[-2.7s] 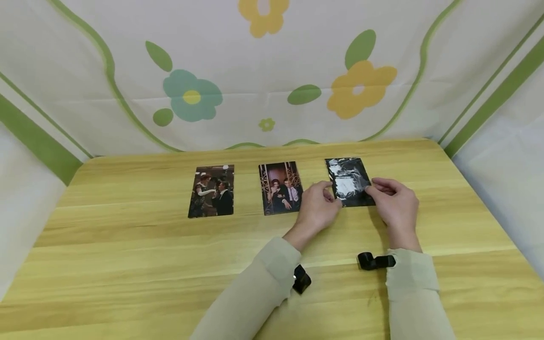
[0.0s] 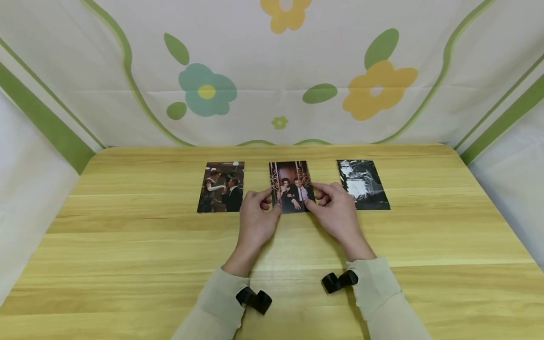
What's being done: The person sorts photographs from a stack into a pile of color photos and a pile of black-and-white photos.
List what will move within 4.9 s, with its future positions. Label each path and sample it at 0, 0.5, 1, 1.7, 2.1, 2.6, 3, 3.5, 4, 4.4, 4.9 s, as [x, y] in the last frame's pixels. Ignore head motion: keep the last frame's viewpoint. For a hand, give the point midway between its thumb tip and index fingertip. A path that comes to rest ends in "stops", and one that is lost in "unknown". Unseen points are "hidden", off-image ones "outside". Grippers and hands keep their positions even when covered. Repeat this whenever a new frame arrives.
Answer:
color photo of a seated couple: [292, 186] [291, 186] [290, 184] [287, 176] [285, 177] [242, 178] [214, 182] [221, 186] stops
left hand: [275, 199] [275, 197] [272, 192] [268, 187] [264, 187] [219, 186] [191, 190] [197, 193] [200, 194] stops
right hand: [309, 193] [309, 193] [307, 191] [307, 185] [305, 186] [259, 189] [231, 192] [234, 196] [237, 196] [237, 196] [232, 194]

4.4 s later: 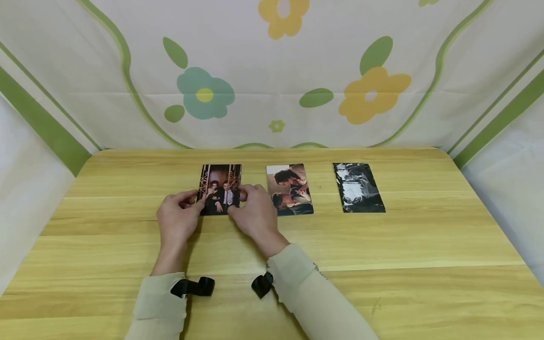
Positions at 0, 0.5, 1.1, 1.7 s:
left hand: [198, 197] [199, 194] [237, 188] [263, 196]
right hand: [234, 198] [230, 196] [272, 188] [317, 190]

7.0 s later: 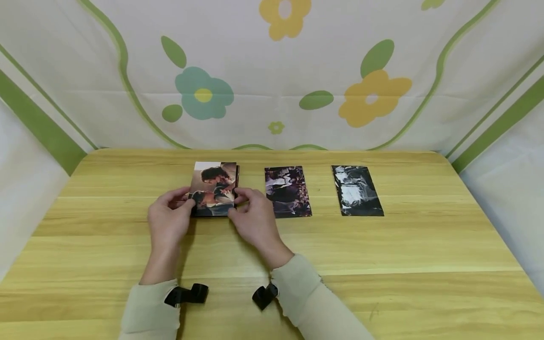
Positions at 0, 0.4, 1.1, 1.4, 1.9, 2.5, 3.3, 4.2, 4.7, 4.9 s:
left hand: [188, 195] [192, 199] [191, 198] [189, 193] [218, 188] [257, 196] [267, 207] stops
right hand: [230, 201] [232, 203] [231, 203] [225, 198] [268, 185] [313, 191] [309, 198] [304, 200] stops

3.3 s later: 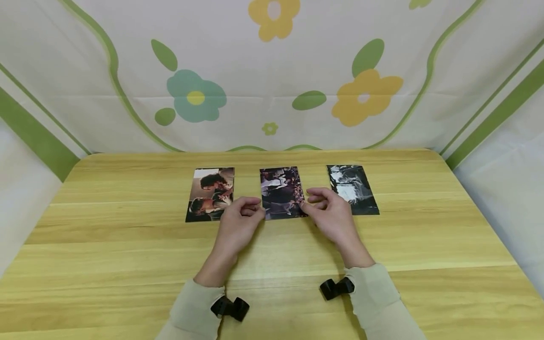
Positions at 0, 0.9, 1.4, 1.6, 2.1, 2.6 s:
left hand: [263, 208] [266, 205] [266, 205] [266, 205] [262, 202] [258, 197]

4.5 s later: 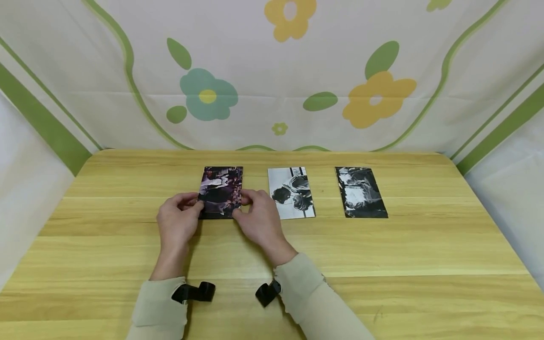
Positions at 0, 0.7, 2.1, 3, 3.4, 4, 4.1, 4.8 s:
left hand: [197, 199] [197, 199] [249, 195] [273, 204] [276, 204] [276, 202] stops
right hand: [236, 202] [235, 203] [298, 185] [313, 192] [312, 194] [309, 198] stops

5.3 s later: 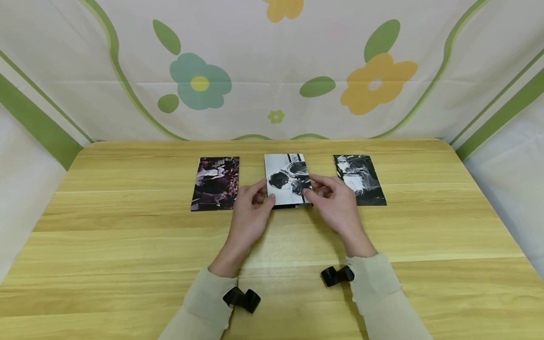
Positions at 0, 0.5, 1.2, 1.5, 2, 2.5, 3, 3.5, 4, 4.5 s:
bright black-and-white photo of two people: [287, 178] [286, 172] [332, 170] [363, 171] [360, 180] stops
left hand: [270, 188] [265, 185] [316, 181] [348, 182] [345, 190] [344, 191] [346, 191] [344, 186] [301, 178] [261, 185]
right hand: [307, 183] [306, 179] [354, 171] [387, 171] [383, 181] [381, 182] [381, 180] [377, 173] [330, 173] [314, 181]

